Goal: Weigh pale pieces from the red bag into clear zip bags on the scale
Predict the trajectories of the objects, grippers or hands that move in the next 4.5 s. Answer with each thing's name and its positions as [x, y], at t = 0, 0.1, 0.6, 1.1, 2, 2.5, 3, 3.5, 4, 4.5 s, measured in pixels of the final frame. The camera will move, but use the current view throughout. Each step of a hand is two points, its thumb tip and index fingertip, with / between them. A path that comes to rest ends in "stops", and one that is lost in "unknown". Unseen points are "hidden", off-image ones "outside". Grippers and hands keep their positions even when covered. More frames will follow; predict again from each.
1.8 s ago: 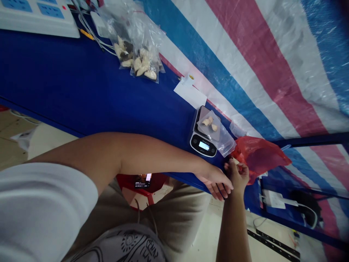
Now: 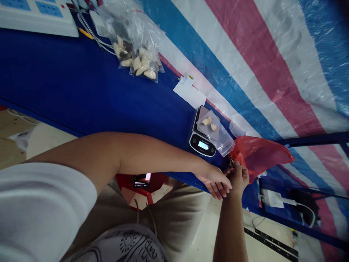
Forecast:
clear zip bag: [216, 132] [216, 132] [216, 132] [216, 132] [216, 132] [216, 132] [216, 132] [216, 133] [216, 133] [211, 125]
pale piece: [232, 164] [232, 164] [232, 164] [232, 165] [231, 165] [231, 163] [231, 157] [229, 144] [227, 144] [213, 128]
right hand: [236, 161]/[239, 169] [236, 161]/[239, 169] [236, 161]/[239, 169] [236, 160]/[239, 169] [236, 160]/[238, 169] [237, 160]/[238, 168] [234, 157]/[234, 157] [230, 146]/[232, 148] [230, 146]/[230, 147] [234, 150]/[231, 151]

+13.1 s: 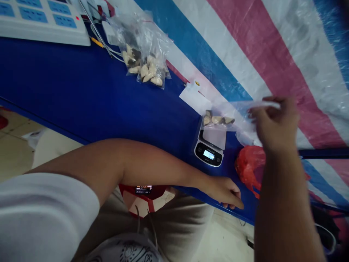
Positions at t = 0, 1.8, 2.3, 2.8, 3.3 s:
clear zip bag: [232, 116] [195, 77] stops
clear zip bag: [246, 137] [246, 137] [247, 135] [244, 135] [237, 226]
left hand: [244, 216]/[236, 207] [241, 216]/[231, 210] [240, 216]/[233, 208] [240, 207]/[235, 201] [262, 224]/[251, 237]
right hand: [252, 113]/[261, 100] [251, 180]/[247, 178] [248, 142]/[251, 136] [245, 136]/[245, 135] [242, 216]/[248, 227]

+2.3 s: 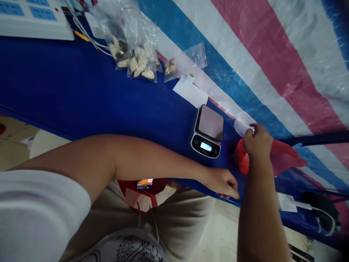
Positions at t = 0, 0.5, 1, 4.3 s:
clear zip bag: [244, 124] [241, 126] [233, 214] [205, 193]
left hand: [238, 204]/[231, 197] [239, 196]/[233, 190] [258, 210]/[249, 224] [235, 204]/[236, 195]
right hand: [246, 132]/[248, 126] [242, 126]/[243, 126] [240, 204]/[246, 214] [229, 181]/[221, 180]

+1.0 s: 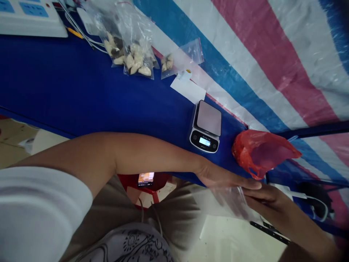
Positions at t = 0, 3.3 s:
clear zip bag: [232, 202] [205, 184]
left hand: [256, 198]/[247, 212] [234, 194]/[235, 186]
right hand: [238, 194]/[244, 203] [228, 173]/[221, 173]

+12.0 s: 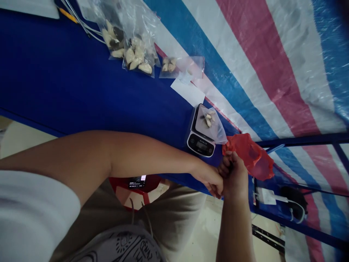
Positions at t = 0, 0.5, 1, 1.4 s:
left hand: [219, 196]/[223, 195] [224, 186]/[223, 186] [222, 187]/[225, 188] [232, 182]/[229, 186]
right hand: [230, 150]/[227, 153] [223, 163]/[224, 159] [225, 170]/[228, 166] [230, 176]/[235, 173]

